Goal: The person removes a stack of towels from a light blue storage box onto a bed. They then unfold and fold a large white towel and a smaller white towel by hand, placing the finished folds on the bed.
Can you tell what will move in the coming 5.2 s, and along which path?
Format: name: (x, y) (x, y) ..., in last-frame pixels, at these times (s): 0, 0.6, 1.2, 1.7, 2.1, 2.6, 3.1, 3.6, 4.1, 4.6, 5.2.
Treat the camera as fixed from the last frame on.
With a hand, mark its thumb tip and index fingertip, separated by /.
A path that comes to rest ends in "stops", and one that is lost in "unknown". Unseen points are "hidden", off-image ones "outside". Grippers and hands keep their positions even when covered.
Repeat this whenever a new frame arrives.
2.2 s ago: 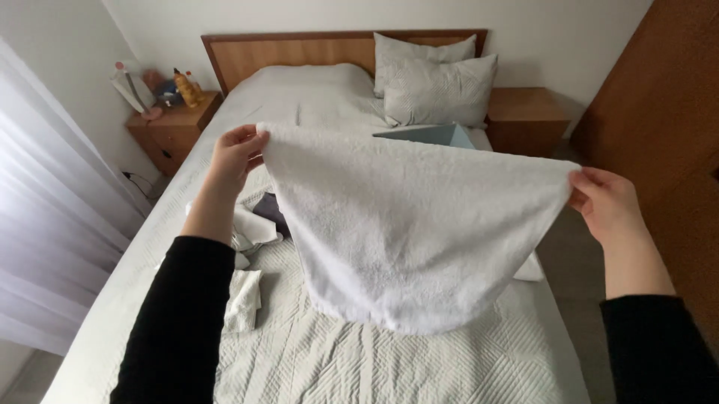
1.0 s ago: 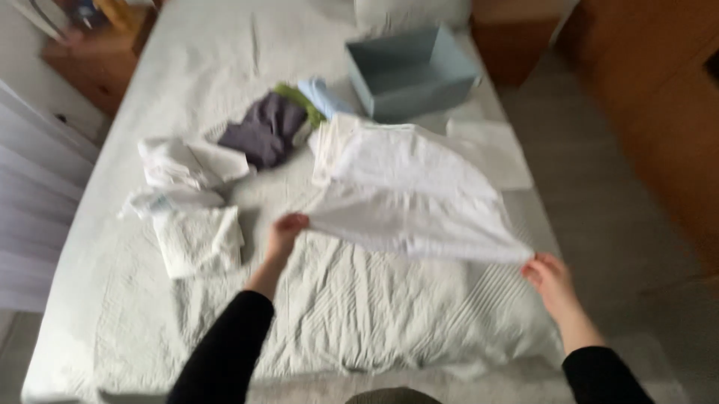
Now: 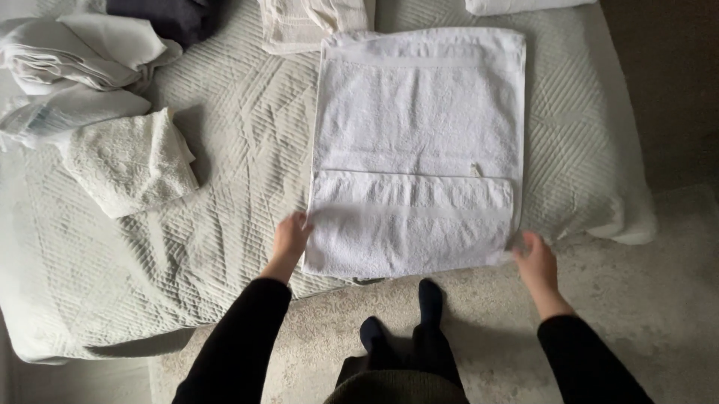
small white towel: (416, 155) (419, 161) (417, 154) (417, 162) (412, 189) (424, 157) (423, 154) (424, 165) (421, 162) (424, 158) (424, 156)
left hand: (313, 227)/(307, 217) (335, 191)/(331, 185) (332, 233)/(306, 193) (310, 273)/(315, 262) (303, 247)/(302, 225) (311, 109)/(302, 107) (312, 114)/(310, 125) (317, 188)/(310, 191) (405, 192)/(400, 169) (312, 214)/(301, 192) (416, 133)/(404, 104)
right hand: (512, 248)/(524, 233) (497, 201)/(505, 191) (500, 244)/(530, 208) (512, 285)/(507, 271) (535, 264)/(534, 249) (533, 116)/(533, 116) (523, 123)/(525, 117) (507, 189)/(535, 180) (403, 197)/(401, 174) (494, 195)/(531, 177) (419, 129)/(431, 99)

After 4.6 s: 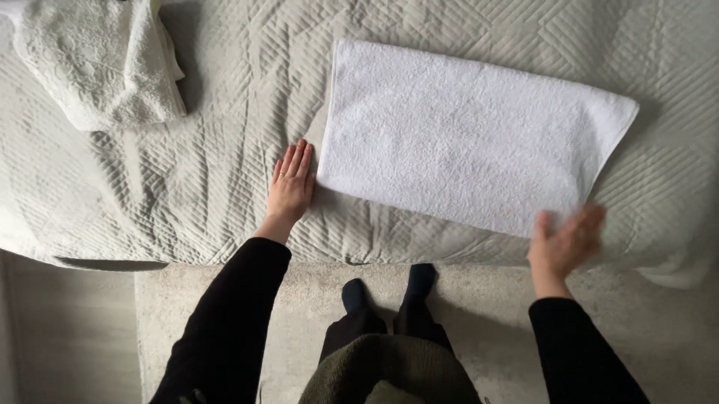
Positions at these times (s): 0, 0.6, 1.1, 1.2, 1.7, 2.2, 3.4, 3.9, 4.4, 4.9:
small white towel: (466, 140) (466, 139) (465, 144) (460, 145) (463, 144) (456, 103) (406, 161) (405, 117) (408, 135) (405, 118)
left hand: (316, 177)/(309, 147) (468, 112)/(464, 67) (352, 92)/(328, 72) (337, 101)/(326, 100) (318, 158)/(346, 179) (374, 127)/(377, 105) (354, 238)/(360, 221) (338, 119)/(333, 111) (332, 162)/(338, 177) (331, 142)/(335, 151)
right hand: (536, 212)/(589, 202) (474, 106)/(502, 69) (597, 117)/(630, 99) (585, 98)/(619, 78) (424, 103)/(456, 79) (455, 38)/(461, 23) (480, 219)/(472, 210) (461, 102)/(471, 99) (459, 149)/(479, 151) (472, 116)/(481, 115)

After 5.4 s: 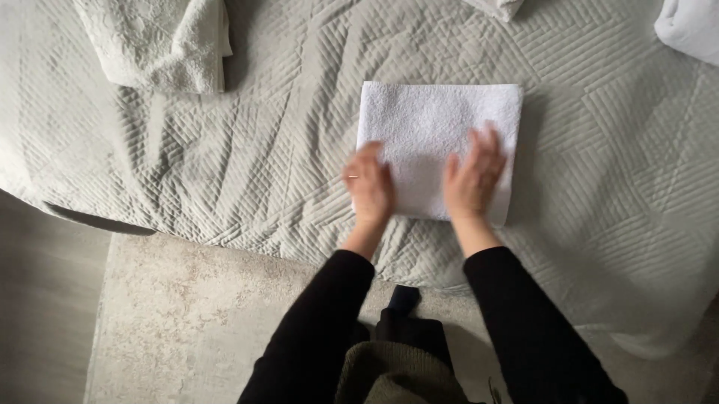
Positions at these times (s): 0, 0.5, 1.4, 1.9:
small white towel: (438, 151) (444, 153) (437, 150) (687, 43)
left hand: (385, 166)/(378, 144) (415, 160)/(398, 127) (394, 124)/(394, 115) (612, 34)/(610, 3)
right hand: (454, 155)/(471, 134) (471, 169)/(507, 138) (486, 149)/(493, 149) outside

